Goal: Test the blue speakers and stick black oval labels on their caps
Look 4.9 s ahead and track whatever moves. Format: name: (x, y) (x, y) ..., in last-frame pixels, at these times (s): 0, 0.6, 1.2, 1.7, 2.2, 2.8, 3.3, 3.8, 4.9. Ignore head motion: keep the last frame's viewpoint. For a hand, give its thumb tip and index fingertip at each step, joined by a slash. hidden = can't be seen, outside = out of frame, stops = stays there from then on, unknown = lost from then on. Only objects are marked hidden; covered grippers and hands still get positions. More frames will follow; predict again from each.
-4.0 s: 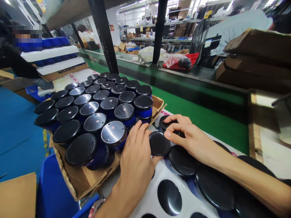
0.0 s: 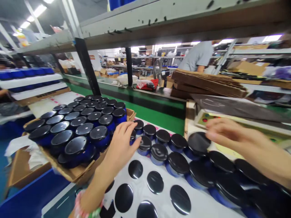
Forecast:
black oval label: (199, 142) (138, 124) (138, 124) (138, 125) (138, 125) (137, 127) (138, 116) hidden hidden
blue speaker with black cap: (138, 127) (139, 128) (139, 129) (139, 129) (139, 129) (138, 130) (137, 120) (140, 102) hidden
blue speaker with black cap: (150, 132) (150, 132) (150, 132) (150, 132) (150, 132) (150, 132) (150, 132) (150, 132) (149, 116)
left hand: (139, 137)/(139, 125) (139, 130)/(135, 124) (140, 130)/(135, 126) (140, 130)/(135, 126) (140, 130)/(135, 126) (140, 130)/(136, 124) (134, 148)/(133, 130) (139, 102)/(138, 96) (160, 170)/(162, 144)
right hand: (205, 130)/(203, 132) (139, 117)/(141, 121) (139, 118)/(143, 122) (140, 119)/(143, 122) (140, 120)/(143, 122) (134, 119)/(134, 123) (139, 124)/(134, 114) (135, 105)/(136, 103) (144, 111)/(146, 108)

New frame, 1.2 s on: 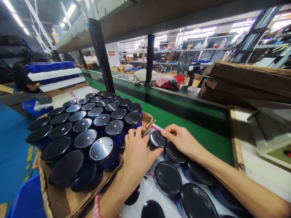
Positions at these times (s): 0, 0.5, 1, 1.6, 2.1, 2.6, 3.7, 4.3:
black oval label: (158, 139) (157, 139) (157, 139) (155, 142) (159, 127) hidden hidden hidden
blue speaker with black cap: (157, 142) (156, 142) (157, 142) (155, 144) (158, 133) (161, 103) hidden hidden
blue speaker with black cap: (176, 154) (176, 154) (176, 154) (176, 154) (176, 154) (176, 154) (172, 125) hidden
blue speaker with black cap: (198, 203) (198, 203) (198, 203) (198, 203) (198, 203) (198, 203) (198, 209) hidden
left hand: (159, 148)/(153, 140) (160, 148)/(153, 140) (160, 147)/(153, 140) (160, 149)/(154, 137) (150, 180)/(149, 147) (162, 107)/(162, 98) outside/(200, 185) (193, 138)/(181, 119)
right hand: (161, 131)/(165, 136) (161, 132)/(166, 137) (161, 133)/(166, 137) (152, 129)/(151, 135) (159, 140)/(153, 122) (154, 108)/(155, 106) (166, 119)/(169, 113) (179, 97)/(181, 98)

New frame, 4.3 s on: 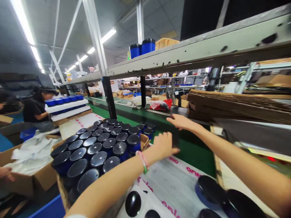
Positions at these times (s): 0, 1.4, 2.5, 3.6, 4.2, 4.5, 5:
blue speaker with black cap: hidden hidden outside (175, 143) hidden hidden hidden
left hand: (179, 153)/(169, 138) outside/(233, 216) unknown
right hand: (166, 121)/(168, 122) (160, 128)/(163, 127) outside/(271, 217) (184, 133)/(187, 134) unknown

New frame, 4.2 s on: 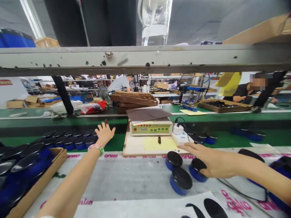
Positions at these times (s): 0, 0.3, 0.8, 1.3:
blue speaker with black cap: (174, 161) (174, 161) (141, 144) (111, 132)
blue speaker with black cap: (181, 180) (181, 180) (141, 160) (111, 141)
blue speaker with black cap: (198, 170) (200, 172) (199, 171) (158, 152)
left hand: (115, 127)/(109, 121) (174, 197)/(182, 162) (139, 175)/(148, 155) (109, 149)/(117, 137)
right hand: (206, 170)/(180, 147) (219, 186)/(188, 159) (211, 181)/(188, 160) (162, 159)/(154, 144)

